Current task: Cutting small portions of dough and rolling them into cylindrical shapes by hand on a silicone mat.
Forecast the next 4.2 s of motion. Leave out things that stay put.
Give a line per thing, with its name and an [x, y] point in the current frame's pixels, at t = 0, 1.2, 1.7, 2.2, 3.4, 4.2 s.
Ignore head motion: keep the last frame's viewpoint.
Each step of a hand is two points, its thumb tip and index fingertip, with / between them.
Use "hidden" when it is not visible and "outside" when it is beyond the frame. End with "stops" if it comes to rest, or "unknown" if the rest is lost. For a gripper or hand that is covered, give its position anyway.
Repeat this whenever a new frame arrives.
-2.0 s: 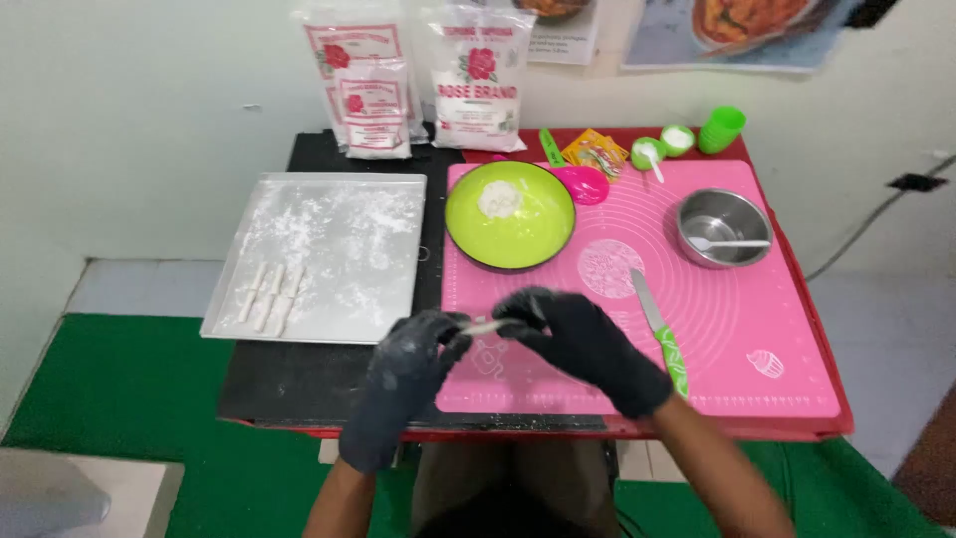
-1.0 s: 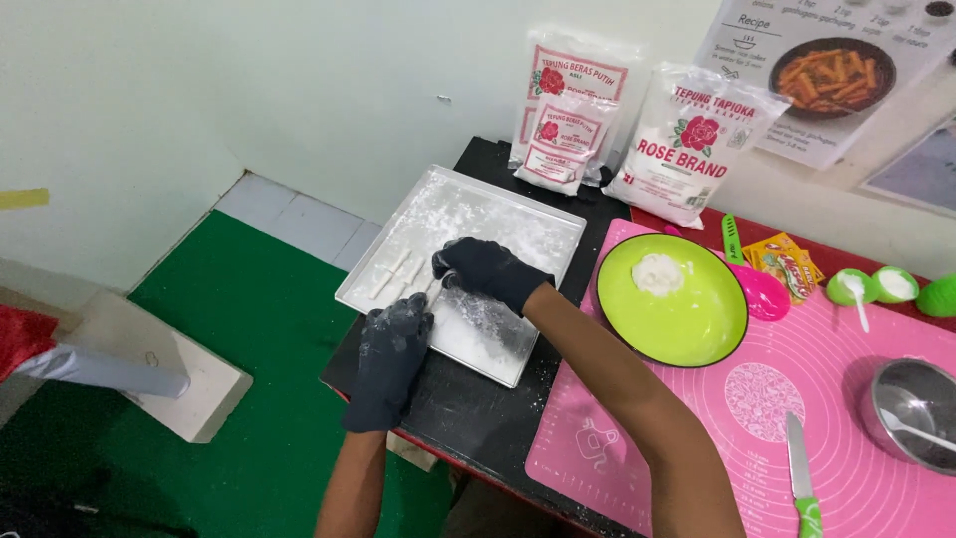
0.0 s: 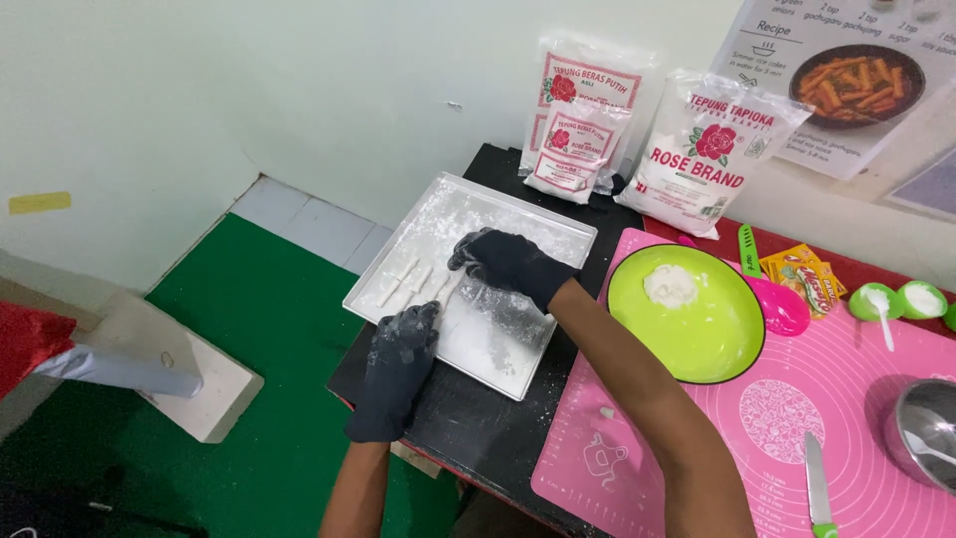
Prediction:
rolled white dough strip: [447, 290] [447, 292] [448, 292] [452, 289] [457, 269] [446, 304]
left hand: [435, 330]/[434, 302] [444, 326]/[436, 300] [428, 325]/[436, 301] [432, 311]/[440, 285] [456, 274]/[453, 257] [437, 336]/[430, 299]
right hand: [457, 272]/[451, 262] [457, 276]/[454, 274] [463, 261]/[466, 250] [474, 269]/[471, 263] [461, 284]/[466, 266] [611, 349]/[623, 341]

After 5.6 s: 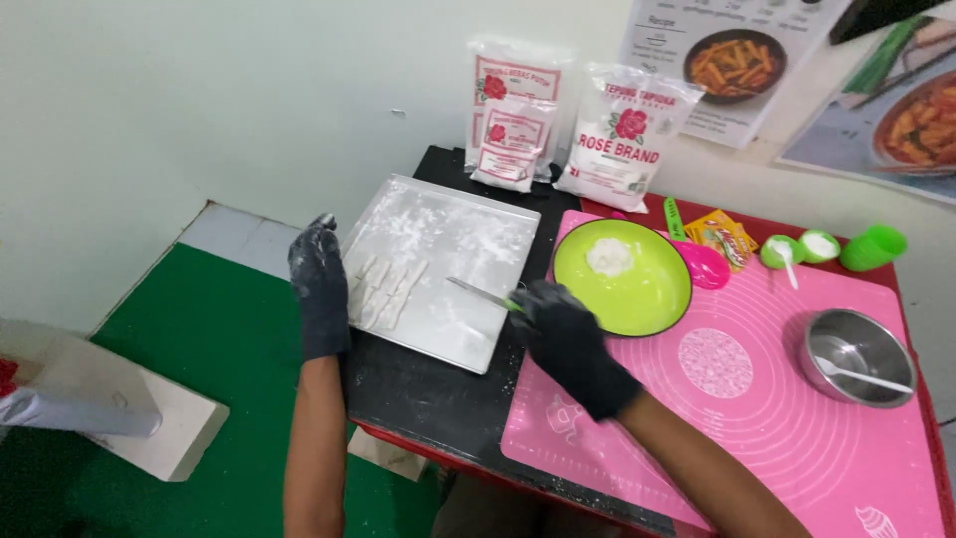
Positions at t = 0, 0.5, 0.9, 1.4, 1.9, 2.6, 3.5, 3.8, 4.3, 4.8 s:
knife with green handle: [508, 303] [456, 280] [454, 285] [455, 288] [458, 289] [452, 311] [457, 325] [474, 322] [780, 433] [852, 431]
left hand: [324, 231]/[328, 215] [342, 227]/[341, 215] [344, 228]/[344, 214] [347, 229]/[347, 218] [357, 234]/[351, 227] [358, 238]/[352, 229] [361, 241]/[357, 233] [364, 238]/[358, 231] [445, 251]/[444, 238] [584, 309]/[592, 286]
right hand: [510, 318]/[513, 292] [467, 301]/[472, 277] [465, 305]/[468, 279] [473, 307]/[468, 293] [478, 305]/[479, 296] [465, 329]/[459, 311] [456, 322]/[461, 310] [479, 335]/[478, 319] [758, 447]/[762, 433] [726, 418]/[718, 400]

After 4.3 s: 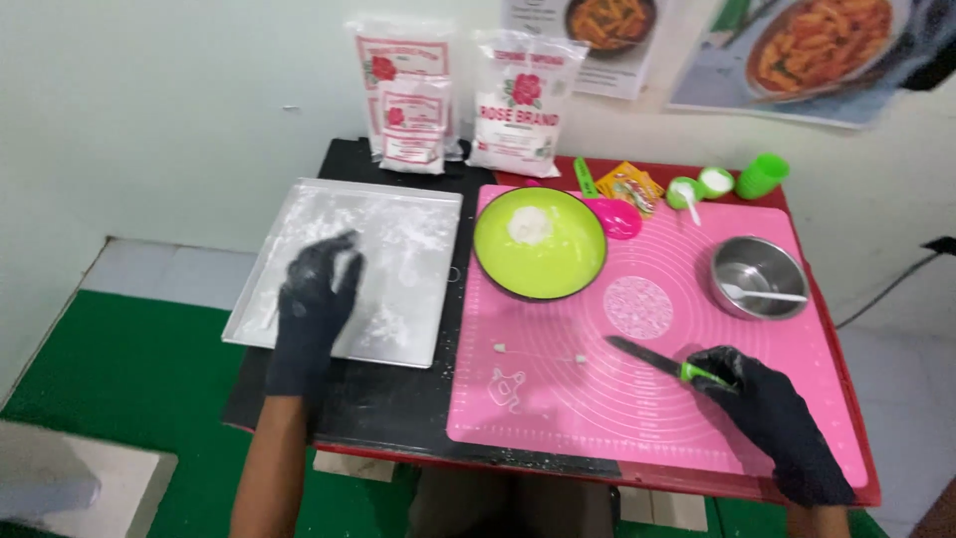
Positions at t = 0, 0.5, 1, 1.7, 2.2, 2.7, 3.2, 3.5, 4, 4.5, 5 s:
knife with green handle: [680, 369] [757, 354] [673, 338] stops
palm-sized white dough portion: hidden hidden hidden hidden hidden hidden hidden hidden [539, 230] [540, 266] [547, 265]
left hand: [355, 257]/[351, 244] [506, 287]/[509, 263] [498, 270]/[506, 246] [487, 253]/[487, 237] [497, 261]/[493, 243] [534, 304]/[527, 270] [532, 302]/[524, 279] stops
right hand: [693, 382]/[695, 367] [661, 361]/[652, 346] [574, 383]/[564, 369] [517, 366]/[503, 342] [555, 243]/[553, 235] [568, 229]/[561, 221] [543, 228]/[543, 231] [542, 228]/[541, 233] [541, 231]/[542, 223] [540, 273]/[543, 268] [539, 237]/[546, 236]

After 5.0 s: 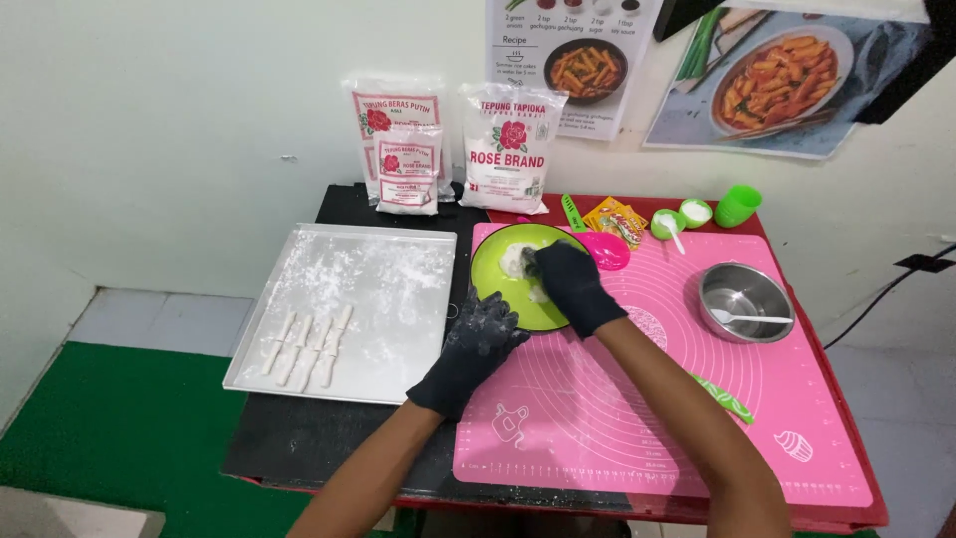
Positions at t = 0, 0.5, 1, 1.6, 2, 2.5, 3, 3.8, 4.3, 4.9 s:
palm-sized white dough portion: [538, 294] [538, 294] [538, 294] [536, 296] [536, 300] [533, 300] [529, 268] [551, 255] hidden hidden
right hand: [529, 268]/[535, 267] [521, 268]/[517, 273] [531, 279]/[528, 272] [541, 301]/[541, 291] [535, 302]/[537, 300] [537, 305]/[536, 303] [525, 270]/[524, 265] [553, 262]/[547, 248] [554, 270]/[550, 257] [547, 254]/[542, 244]

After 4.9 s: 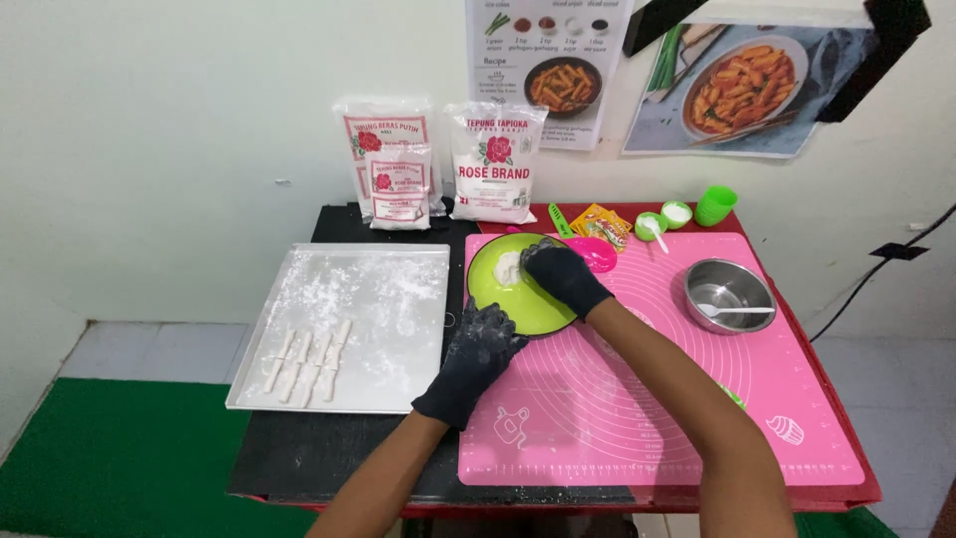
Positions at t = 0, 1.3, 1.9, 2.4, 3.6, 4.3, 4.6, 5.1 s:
palm-sized white dough portion: hidden hidden [522, 318] [505, 328] [581, 305] [581, 311] [585, 314] hidden
left hand: [527, 342]/[516, 326] [500, 259]/[550, 278] [526, 273]/[552, 292] [485, 265]/[508, 294] [509, 293]/[524, 270] [515, 292]/[528, 273] stops
right hand: [536, 264]/[530, 255] [508, 321]/[507, 310] [529, 317]/[534, 295] [528, 332]/[514, 297] [581, 286]/[559, 280] [580, 271]/[575, 299] [588, 275]/[586, 306] [585, 274]/[591, 309]

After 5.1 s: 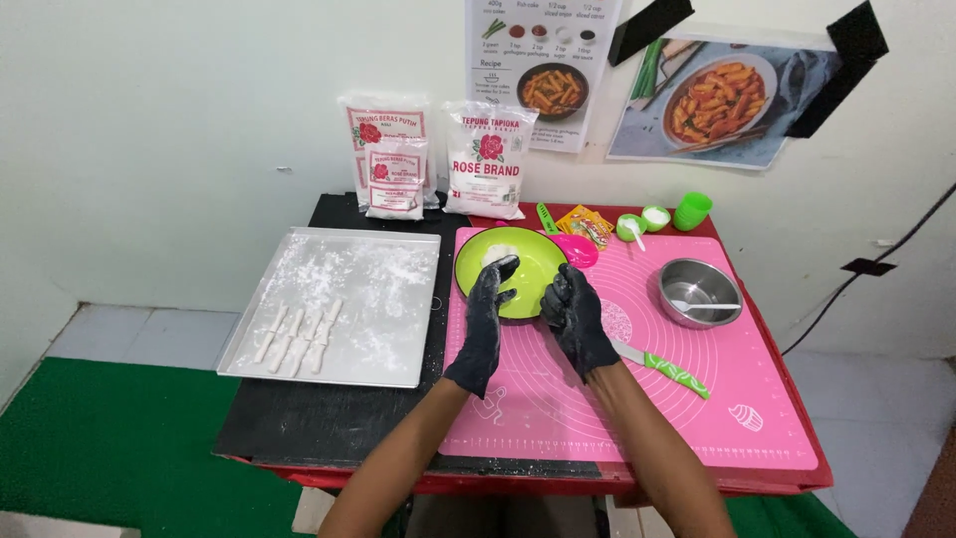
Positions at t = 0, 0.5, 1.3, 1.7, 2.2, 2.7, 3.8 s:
right hand: [562, 262]/[566, 294] [561, 261]/[551, 278] [567, 261]/[572, 295] [564, 258]/[546, 274] [546, 268]/[532, 251] [571, 264]/[569, 297] [555, 266]/[541, 262]

